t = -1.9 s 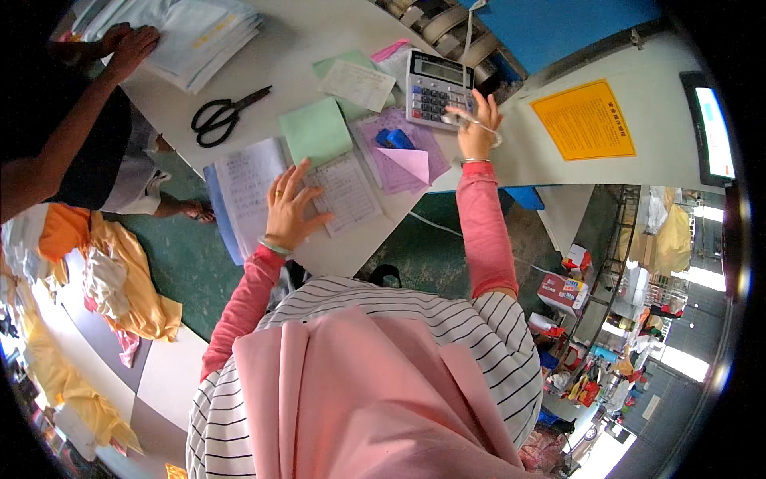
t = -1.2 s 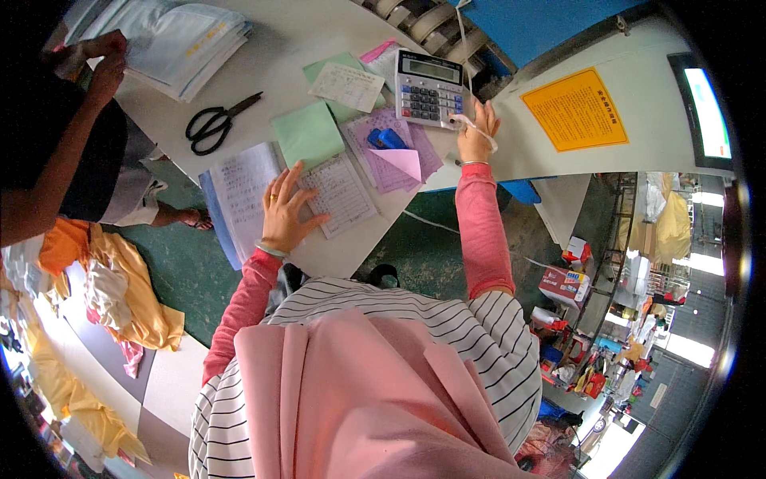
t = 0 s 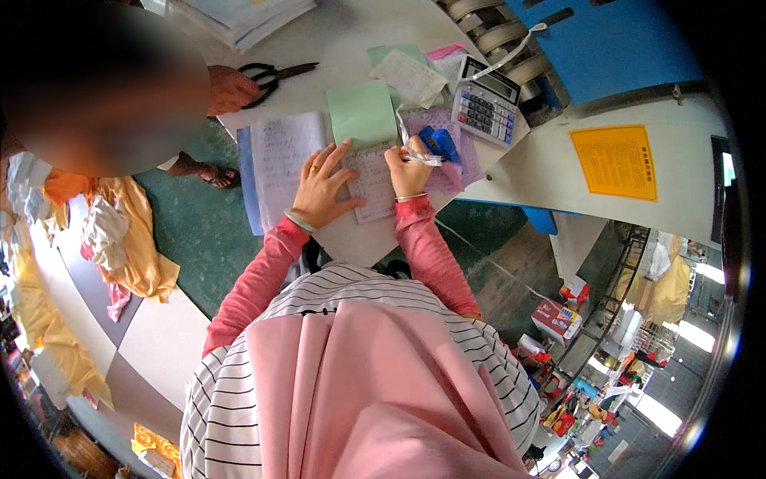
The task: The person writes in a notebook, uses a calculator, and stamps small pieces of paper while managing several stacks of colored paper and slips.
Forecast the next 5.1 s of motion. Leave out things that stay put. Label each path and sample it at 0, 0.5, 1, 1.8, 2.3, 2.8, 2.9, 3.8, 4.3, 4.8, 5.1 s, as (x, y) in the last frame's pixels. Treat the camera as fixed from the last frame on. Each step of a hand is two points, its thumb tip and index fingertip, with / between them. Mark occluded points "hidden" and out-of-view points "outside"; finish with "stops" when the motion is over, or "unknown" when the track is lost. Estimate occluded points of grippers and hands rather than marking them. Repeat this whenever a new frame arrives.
pen tied with white strap: (419, 157) (415, 156) (417, 156) (417, 162) (421, 162) (453, 168) (457, 163) (466, 130) (590, 152) (536, 209) (598, 224)
right hand: (394, 148)/(404, 155) (392, 149)/(403, 155) (395, 149)/(405, 156) (394, 154)/(404, 160) (397, 155)/(407, 161) (426, 147)/(436, 152) (438, 146)/(447, 151) (480, 130)/(470, 114) (584, 134)/(582, 118) (532, 218)/(528, 226) (599, 248)/(612, 224)

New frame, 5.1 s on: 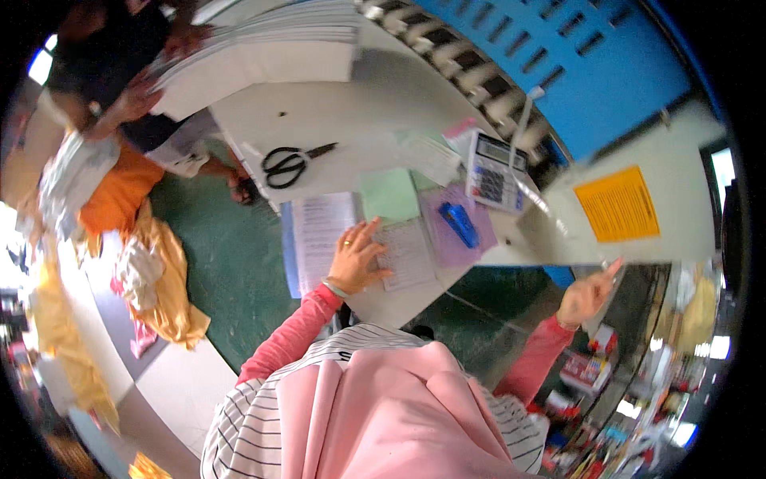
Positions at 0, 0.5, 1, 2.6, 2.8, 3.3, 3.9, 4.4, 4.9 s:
pen tied with white strap: (606, 271) (539, 207) (503, 181) (519, 209) (515, 204) (535, 204) (537, 227) (446, 235) (447, 237)
right hand: (608, 293)/(618, 268) (531, 197)/(530, 180) (494, 183)/(488, 174) (512, 207)/(503, 200) (506, 205)/(500, 201) (530, 204)/(523, 193) (524, 207)/(521, 198) (421, 224)/(426, 227) (419, 231)/(429, 239)

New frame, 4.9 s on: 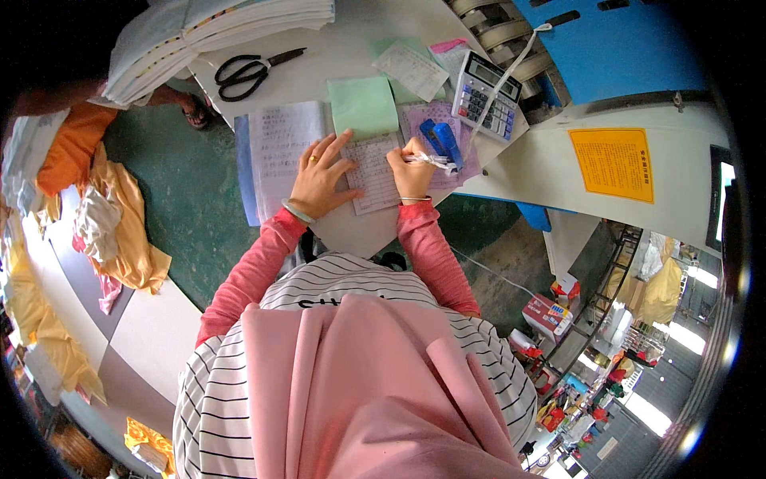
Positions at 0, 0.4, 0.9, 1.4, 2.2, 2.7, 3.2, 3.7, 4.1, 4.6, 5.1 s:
pen tied with white strap: (426, 159) (421, 158) (423, 159) (448, 157) (445, 192) (560, 182) (484, 124) (504, 142) (488, 137) (492, 129) (506, 151)
right hand: (394, 150)/(405, 160) (391, 150)/(404, 159) (392, 150)/(404, 160) (419, 144)/(422, 153) (424, 164)/(432, 167) (562, 160)/(562, 149) (487, 120)/(475, 108) (504, 130)/(497, 115) (495, 133)/(487, 120) (500, 125)/(490, 113) (511, 146)/(504, 129)

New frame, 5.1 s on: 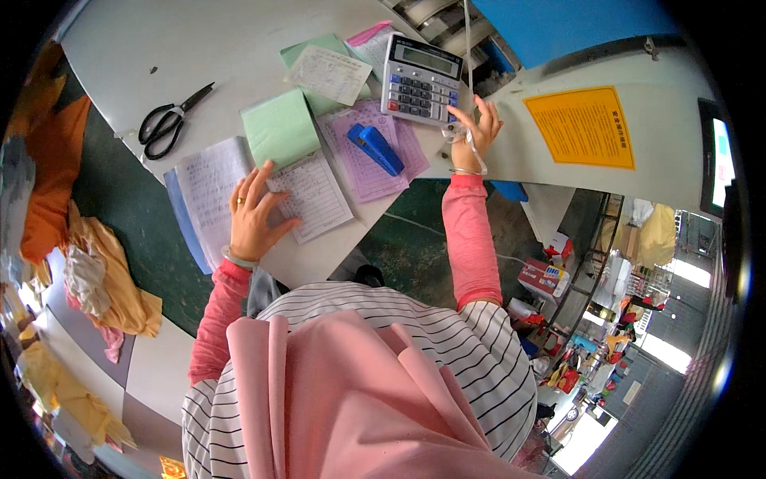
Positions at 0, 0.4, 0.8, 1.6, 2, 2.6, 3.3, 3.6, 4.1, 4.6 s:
pen tied with white strap: (456, 134) (439, 128) (450, 130) (420, 124) (445, 131) (440, 128) (435, 130) (430, 121) (463, 130) (464, 144)
right hand: (461, 127)/(449, 111) (453, 127)/(438, 112) (453, 126)/(440, 109) (424, 112)/(412, 107) (445, 120)/(432, 106) (452, 127)/(436, 112) (441, 124)/(430, 112) (435, 116)/(421, 107) (465, 122)/(454, 106) (469, 132)/(458, 115)

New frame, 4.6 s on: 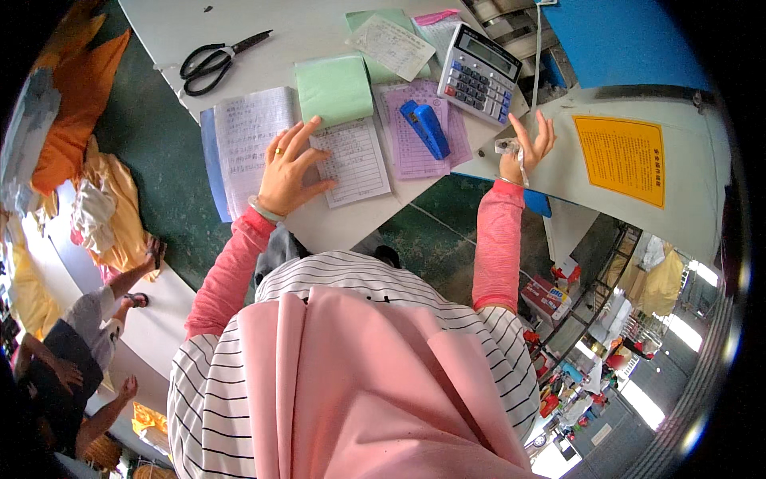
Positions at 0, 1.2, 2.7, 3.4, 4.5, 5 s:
pen tied with white strap: (509, 146) (474, 103) (491, 145) (485, 129) (503, 131) (501, 135)
right hand: (516, 135)/(510, 117) (476, 98)/(466, 84) (499, 136)/(490, 116) (494, 127)/(487, 112) (506, 122)/(501, 107) (507, 132)/(503, 117)

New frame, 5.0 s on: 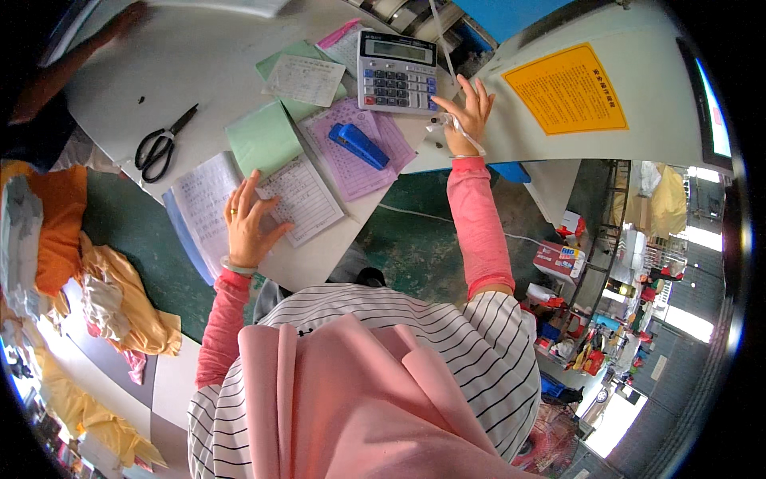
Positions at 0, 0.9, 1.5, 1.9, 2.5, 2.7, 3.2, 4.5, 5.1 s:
pen tied with white strap: (442, 121) (388, 169) (365, 180) (375, 183) (365, 189) (368, 190) stops
left hand: (290, 225)/(275, 202) (291, 221)/(281, 199) (309, 225)/(296, 180) (318, 216)/(308, 182) (320, 222)/(317, 192) stops
right hand: (448, 116)/(436, 103) (403, 154)/(372, 159) (339, 174)/(348, 171) (337, 178)/(352, 188) (332, 189)/(346, 195) (333, 190)/(347, 197) (332, 191)/(347, 197) (338, 190)/(351, 197) (339, 188)/(352, 196)

